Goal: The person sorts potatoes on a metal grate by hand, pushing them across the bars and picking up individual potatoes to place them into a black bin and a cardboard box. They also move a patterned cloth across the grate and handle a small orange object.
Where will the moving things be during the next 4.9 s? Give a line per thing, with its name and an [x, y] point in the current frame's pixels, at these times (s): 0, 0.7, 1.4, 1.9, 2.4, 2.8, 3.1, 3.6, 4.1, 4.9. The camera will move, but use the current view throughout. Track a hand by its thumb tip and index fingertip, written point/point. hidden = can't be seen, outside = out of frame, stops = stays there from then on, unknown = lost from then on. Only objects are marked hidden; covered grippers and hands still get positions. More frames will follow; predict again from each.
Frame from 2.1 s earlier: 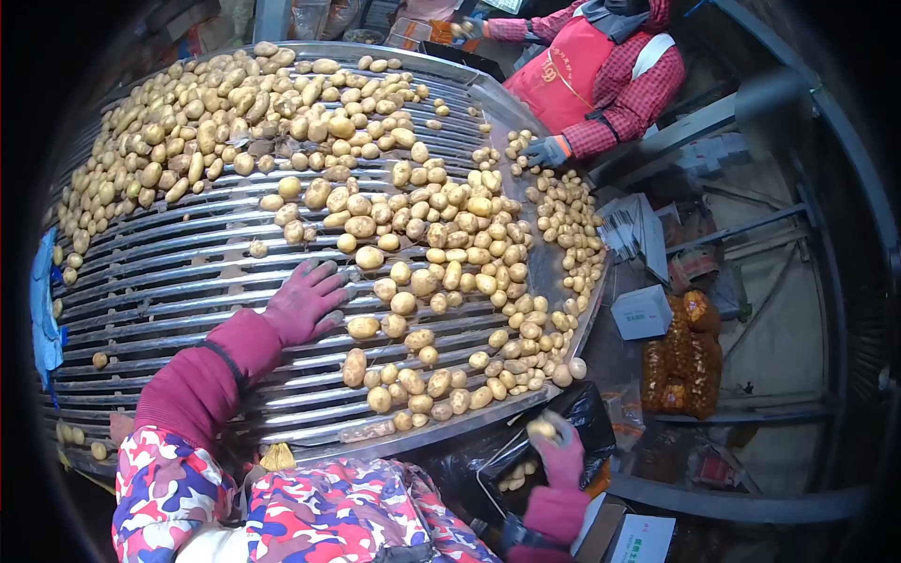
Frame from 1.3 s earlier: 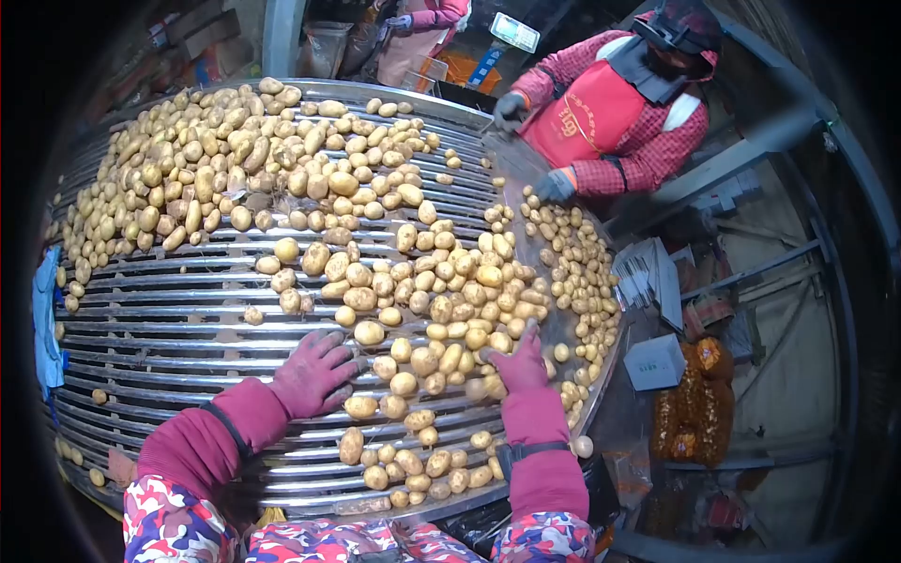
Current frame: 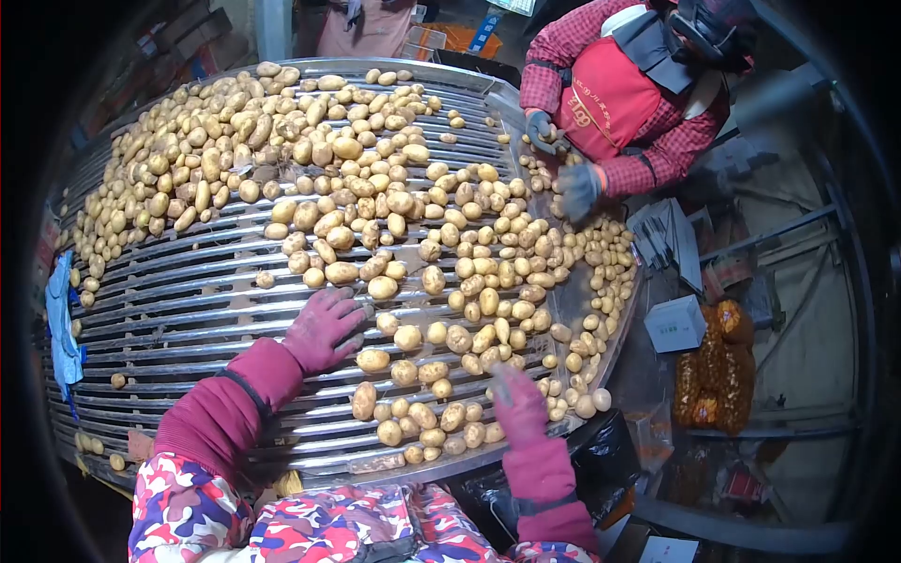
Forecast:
round pale potato: [459, 339] [459, 339] [459, 339] [459, 339] [459, 341] [456, 330] [424, 308] [398, 296] [376, 286] [392, 274]
oval yellow potato: [381, 287] [381, 287] [381, 287] [381, 287] [381, 287] [381, 287] [381, 287] [380, 283] [375, 283] [363, 281]
right hand: [488, 386]/[494, 364] [535, 330]/[544, 319] [484, 310]/[499, 290] [554, 444]/[566, 428] [445, 342]/[455, 320] [470, 329]/[457, 301] [408, 303]/[411, 299] [375, 303]/[389, 276] [378, 302]/[383, 270] [367, 290]/[375, 262]

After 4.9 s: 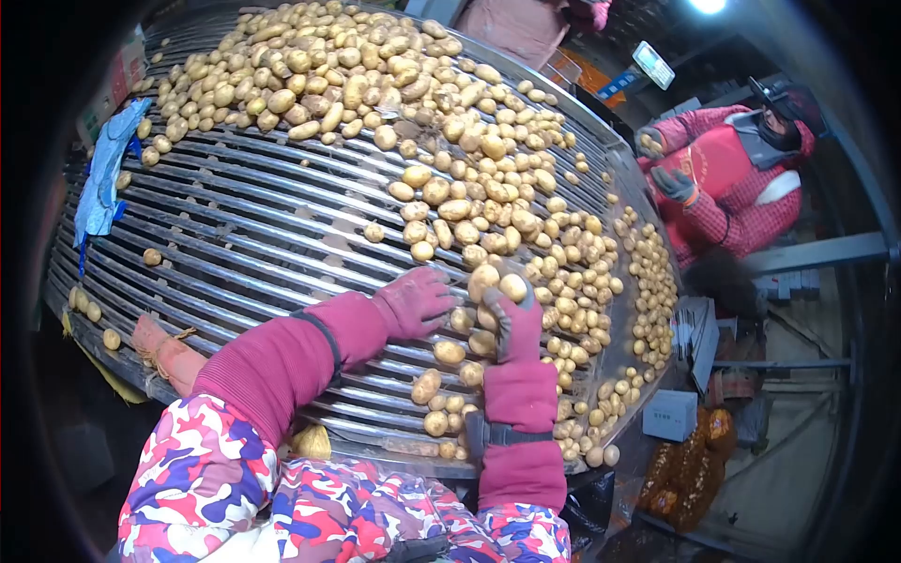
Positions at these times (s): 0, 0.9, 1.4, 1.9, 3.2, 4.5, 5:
left hand: [443, 323]/[454, 304] [423, 346]/[448, 319] [418, 345]/[441, 318] [419, 348]/[443, 324] [449, 204]/[422, 165] unknown
right hand: [488, 293]/[499, 269] [472, 353]/[488, 331] [559, 464]/[569, 451] [475, 465]/[516, 428] [503, 338]/[540, 313] unknown

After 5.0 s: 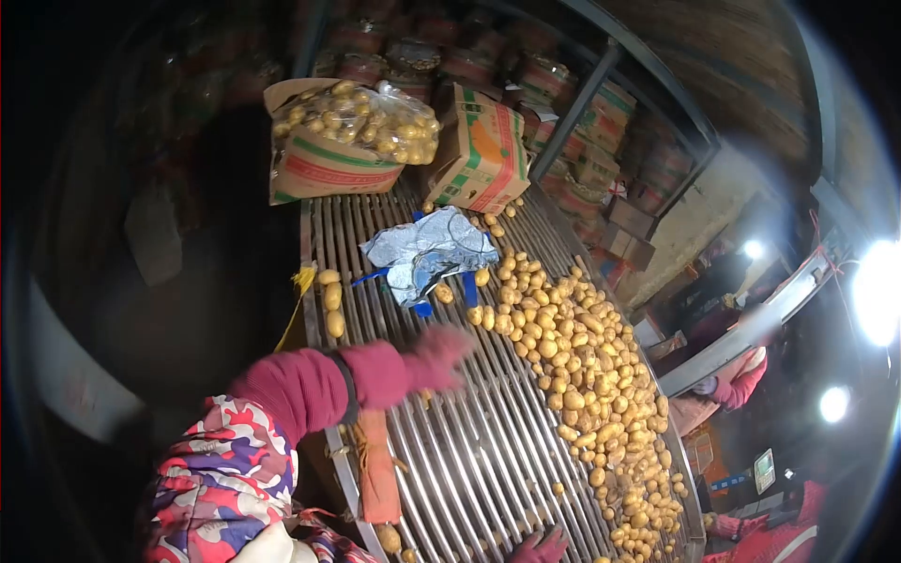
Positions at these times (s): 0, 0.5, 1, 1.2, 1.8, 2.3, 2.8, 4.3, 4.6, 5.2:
blue and white patterned cloth: [429, 252] [436, 252] [508, 278] [544, 329] [597, 434] [606, 408] [520, 468] [532, 524] outside outside
pile of potatoes: [588, 363] [588, 363] [578, 377] [594, 409] [607, 447] [613, 456] stops
left hand: [457, 384]/[472, 343] [430, 257]/[419, 231] [524, 306]/[524, 284] [561, 359]/[564, 334] [593, 444]/[601, 449] [607, 433]/[622, 426] [490, 521]/[528, 500] [450, 491]/[449, 480] outside outside
right hand: [533, 534]/[557, 527] [534, 539]/[552, 535] [536, 538]/[553, 530] [535, 532]/[557, 521] [524, 528]/[546, 518] [524, 527]/[546, 521] [532, 519]/[557, 509] outside/[570, 557] outside outside

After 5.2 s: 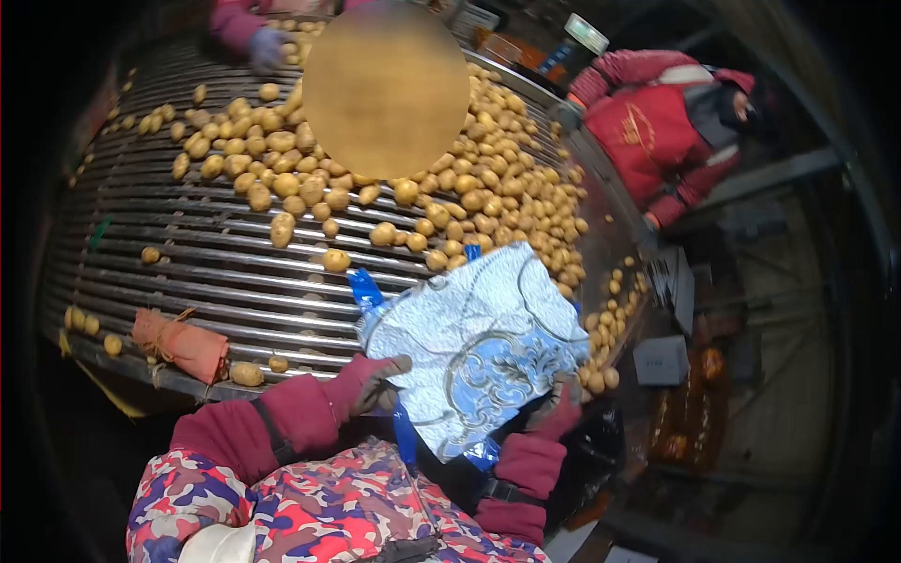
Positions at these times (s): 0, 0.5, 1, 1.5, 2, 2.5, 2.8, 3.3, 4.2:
blue and white patterned cloth: [473, 346] [469, 396] [567, 555] outside outside hidden hidden hidden hidden
pile of potatoes: [458, 183] [458, 183] [458, 183] [458, 183] [458, 183] [458, 183] [458, 183] [458, 183] [337, 133]
left hand: [401, 364]/[413, 372] [404, 357]/[421, 361] [410, 373]/[440, 347] [444, 339]/[465, 314] [457, 335]/[474, 310] [420, 330]/[423, 303] [446, 422]/[448, 395] [418, 418]/[431, 373] [319, 166]/[307, 141]
right hand: [557, 381]/[561, 372] [502, 436]/[498, 428] outside outside outside outside [527, 527]/[544, 517] [472, 377]/[489, 364] [472, 375]/[481, 361]

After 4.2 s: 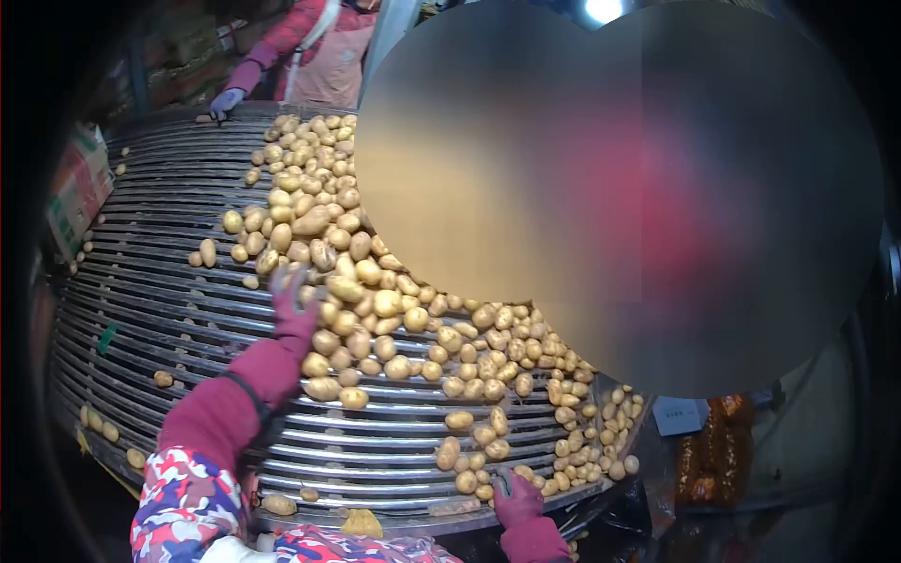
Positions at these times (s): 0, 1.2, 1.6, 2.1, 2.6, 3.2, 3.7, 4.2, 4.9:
large oval potato: hidden hidden hidden hidden [500, 422] [500, 422] [510, 419] [512, 412] [515, 403]
large blemished potato: hidden hidden hidden [485, 375] [487, 399] [487, 399] [487, 399] [500, 396] [517, 445]
pile of potatoes: [335, 253] [386, 237] [437, 284] [482, 322] [467, 336] [492, 319] stops
left hand: [321, 291]/[305, 265] [261, 230]/[240, 214] [402, 251]/[394, 225] [473, 358]/[481, 324] [378, 392]/[377, 357] [462, 440]/[471, 404] unknown
right hand: [494, 484]/[501, 470] [495, 485]/[502, 473] [493, 487]/[501, 473] [490, 484]/[500, 470] [490, 484]/[497, 473] [500, 491]/[507, 473] [535, 435]/[543, 411] [503, 448]/[512, 419] [526, 428]/[534, 405]

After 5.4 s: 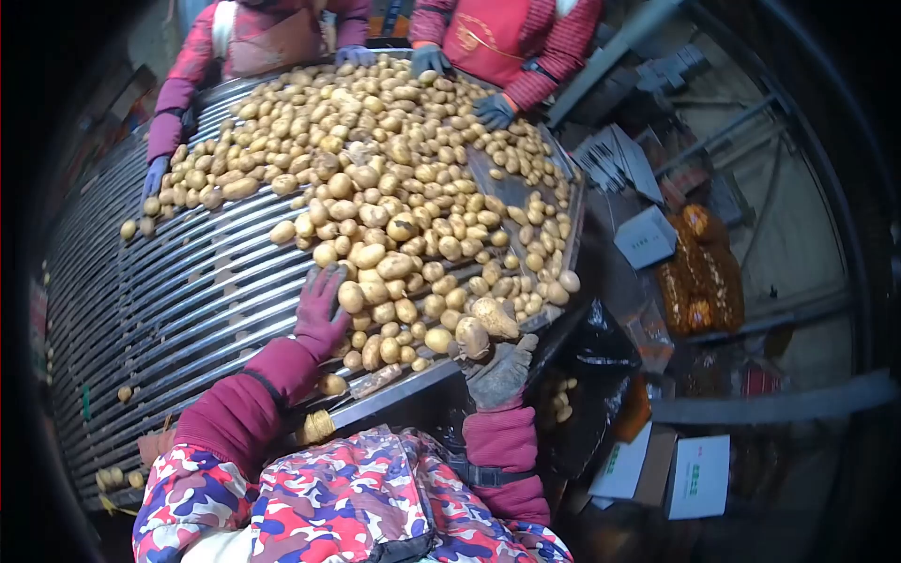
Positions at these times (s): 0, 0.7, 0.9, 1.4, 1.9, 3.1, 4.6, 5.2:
large oval potato: [494, 318] [608, 526] outside hidden hidden hidden hidden hidden
large blemished potato: [472, 338] [588, 536] outside hidden hidden hidden hidden hidden
round golden potato: hidden hidden hidden hidden hidden [398, 257] [350, 351] [316, 378]
left hand: [346, 308]/[343, 269] [340, 300]/[342, 267] [333, 296]/[335, 265] [364, 318]/[351, 272] [329, 381]/[336, 352] [314, 387]/[315, 365] [339, 380]/[320, 324] [323, 391]/[320, 353]
right hand: [540, 338]/[504, 304] [616, 543]/[621, 526] outside [581, 511]/[590, 506] [483, 364]/[490, 342] [401, 301]/[411, 284] [358, 341]/[344, 332] [361, 358]/[353, 361]

